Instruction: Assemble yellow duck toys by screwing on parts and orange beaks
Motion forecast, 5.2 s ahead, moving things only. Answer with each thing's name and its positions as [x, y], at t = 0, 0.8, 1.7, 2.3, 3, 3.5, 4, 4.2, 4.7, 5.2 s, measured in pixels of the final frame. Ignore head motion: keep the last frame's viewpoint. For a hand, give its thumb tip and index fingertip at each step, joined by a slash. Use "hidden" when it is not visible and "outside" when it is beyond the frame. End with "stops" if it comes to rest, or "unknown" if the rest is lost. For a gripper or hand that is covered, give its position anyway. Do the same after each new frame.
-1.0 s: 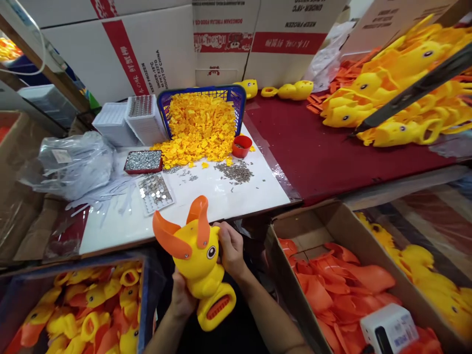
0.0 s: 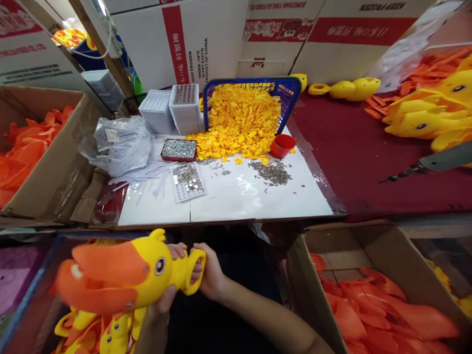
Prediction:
yellow duck toy with orange beak: [151, 270] [126, 253] [146, 231] [223, 209] [239, 196] [240, 193] [241, 193] [243, 194] [239, 208] [242, 208]
white plastic pull tab: hidden hidden hidden hidden hidden [263, 212] [265, 210] [266, 210] [262, 226] [234, 219]
left hand: [163, 287]/[158, 259] [134, 260]/[134, 244] [164, 231]/[141, 225] [229, 220]/[209, 191] [245, 208]/[236, 180] [238, 203]/[237, 180] [239, 208]/[232, 179] [242, 216]/[234, 185] [238, 233]/[229, 200] [238, 234]/[237, 209]
right hand: [194, 242]/[196, 260] [161, 223]/[167, 208] [201, 229]/[189, 222] [285, 211]/[280, 210] [260, 195]/[256, 200] [257, 196]/[252, 200] [257, 195]/[250, 197] [257, 197]/[250, 197] [270, 197]/[265, 204] [257, 202]/[265, 204]

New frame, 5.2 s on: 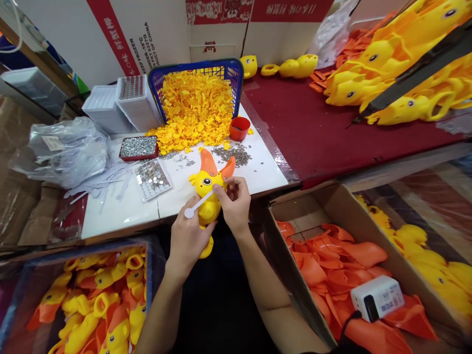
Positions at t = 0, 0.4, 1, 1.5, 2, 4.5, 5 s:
yellow duck toy with orange beak: [207, 193] [208, 193] [204, 194] [204, 194] [148, 194] hidden hidden
white plastic pull tab: [198, 205] [204, 189] [199, 194] [200, 192] hidden hidden hidden
yellow duck body with handle: hidden hidden hidden hidden hidden [208, 64] [247, 35]
left hand: [209, 218]/[202, 195] [208, 217]/[203, 196] [212, 221]/[199, 199] [213, 220]/[201, 199] [168, 205]/[152, 207] unknown
right hand: [215, 184]/[225, 184] [219, 182]/[228, 184] [213, 186]/[219, 184] [213, 185]/[217, 190] [204, 219]/[189, 236] [219, 74]/[215, 65] [247, 48]/[256, 38]

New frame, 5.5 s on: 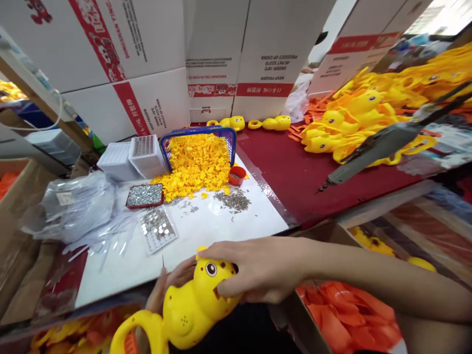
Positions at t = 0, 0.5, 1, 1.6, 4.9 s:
yellow duck body with handle: [195, 305] [187, 317] [178, 335] [158, 343] hidden
left hand: [163, 269]/[192, 264] [162, 273]/[183, 264] [153, 296]/[180, 294] [132, 335]/[154, 303] unknown
right hand: [245, 294]/[224, 296] [204, 262]/[179, 274] [163, 235]/[163, 241] [162, 233]/[164, 238] [207, 319]/[199, 284]

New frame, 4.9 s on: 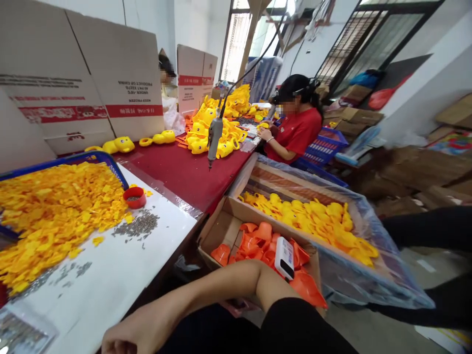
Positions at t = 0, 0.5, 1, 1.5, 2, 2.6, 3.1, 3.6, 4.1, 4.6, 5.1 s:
yellow duck body with handle: hidden hidden [109, 305] [106, 306] [111, 312] [114, 313] [117, 308] [119, 303] [131, 293] [126, 296] [124, 301]
small yellow battery cover: hidden hidden hidden hidden [144, 190] hidden hidden hidden [139, 262] [121, 279] hidden

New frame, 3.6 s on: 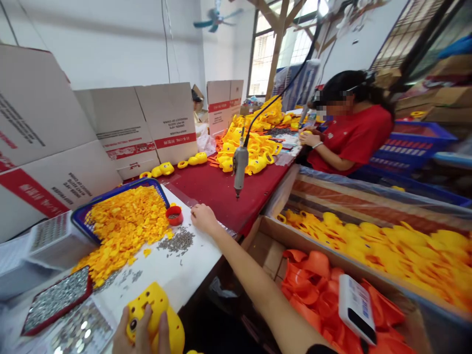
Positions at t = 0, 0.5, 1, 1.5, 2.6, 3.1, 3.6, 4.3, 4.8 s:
yellow duck body with handle: [159, 320] [168, 312] [165, 314] [163, 319] [162, 318] [162, 315] [172, 314] [191, 283] [189, 284]
gray electric screwdriver: [240, 167] [240, 167] [240, 167] [240, 167] [240, 167] [240, 167] [230, 161] [161, 218] [143, 234]
small yellow battery cover: hidden [175, 281] [161, 296] hidden hidden hidden hidden hidden hidden
left hand: [155, 319]/[164, 318] [170, 302]/[139, 300] [171, 304]/[135, 298] [168, 313]/[141, 295] [163, 304]/[162, 292] [164, 306]/[167, 291] [171, 294]/[173, 288] [192, 267]/[194, 269] [192, 268]/[194, 267]
right hand: [188, 218]/[191, 213] [173, 286]/[169, 284] [163, 301]/[158, 307] [170, 331]/[147, 309] [167, 285]/[166, 285] [164, 307]/[163, 304] [236, 164]/[235, 168] [191, 227]/[193, 223] [189, 229]/[195, 225]

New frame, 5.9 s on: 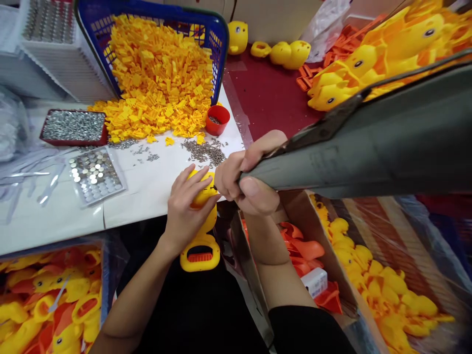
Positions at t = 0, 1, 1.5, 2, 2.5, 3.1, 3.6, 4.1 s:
yellow duck body with handle: [204, 202] [203, 201] [189, 203] [188, 205] [193, 230] [86, 274] [64, 283] [67, 275]
gray electric screwdriver: [361, 148] outside [385, 63] stops
orange beak piece: hidden hidden hidden [279, 215] [244, 219] [88, 238] [76, 247] [72, 268]
left hand: [218, 194]/[214, 182] [217, 213]/[195, 175] [203, 208]/[181, 176] [201, 208]/[180, 176] [207, 242]/[187, 193] [79, 256]/[75, 225] [69, 262]/[60, 229] [80, 269]/[65, 236]
right hand: [238, 183]/[244, 169] [341, 145]/[388, 117] unknown

